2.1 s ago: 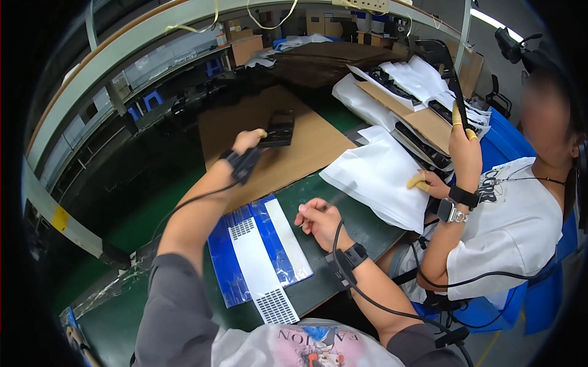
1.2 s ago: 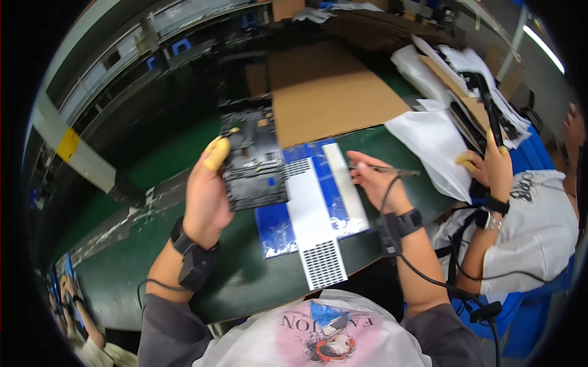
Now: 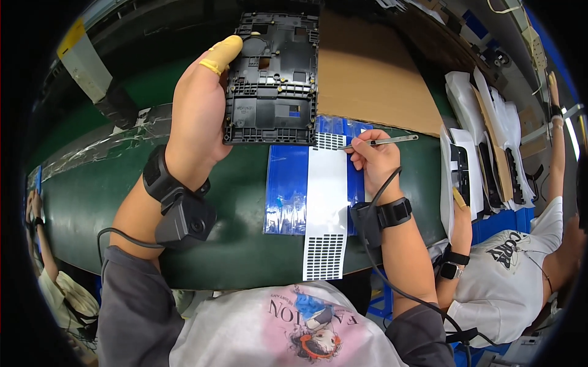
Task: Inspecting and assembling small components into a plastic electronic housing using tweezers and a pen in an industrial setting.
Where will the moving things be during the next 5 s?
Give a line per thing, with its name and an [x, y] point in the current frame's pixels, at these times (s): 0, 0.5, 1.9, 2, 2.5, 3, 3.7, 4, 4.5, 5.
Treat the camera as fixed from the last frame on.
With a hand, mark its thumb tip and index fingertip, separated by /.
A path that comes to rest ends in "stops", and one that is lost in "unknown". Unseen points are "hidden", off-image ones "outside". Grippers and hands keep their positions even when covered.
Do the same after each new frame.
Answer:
black plastic housing: [274, 69] [295, 98] [332, 120] [333, 119] [309, 82] [291, 90] [293, 94] [294, 93] [294, 95] [338, 117]
metal tweezers: [381, 141] hidden [396, 172] [399, 172] [431, 149] [375, 139] [378, 139] [380, 141] [378, 141] [420, 158]
left hand: [235, 44]/[259, 45] [275, 75]/[290, 78] [314, 111]/[328, 104] [323, 123]/[328, 104] [302, 117]/[296, 63] [262, 57]/[272, 65] [268, 64]/[281, 69] [270, 64]/[280, 69] [275, 63]/[280, 69] [318, 84]/[326, 85]

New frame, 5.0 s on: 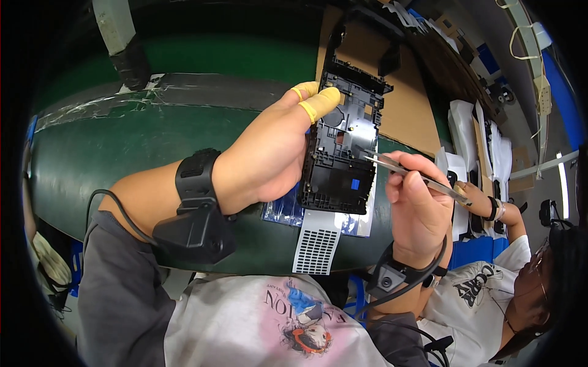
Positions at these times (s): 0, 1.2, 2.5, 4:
black plastic housing: [349, 124] [365, 136] hidden hidden
metal tweezers: [415, 176] hidden [378, 127] [374, 141]
left hand: [339, 90]/[344, 92] [352, 104]/[366, 104] [228, 81]/[239, 75] [261, 140]/[274, 132]

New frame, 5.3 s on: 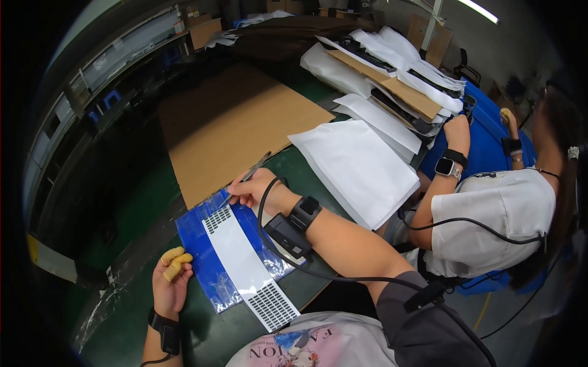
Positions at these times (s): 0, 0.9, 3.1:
metal tweezers: [245, 178] [245, 177] [237, 165]
right hand: [230, 188]/[231, 190] [229, 188]/[231, 190] [217, 187]/[220, 188]

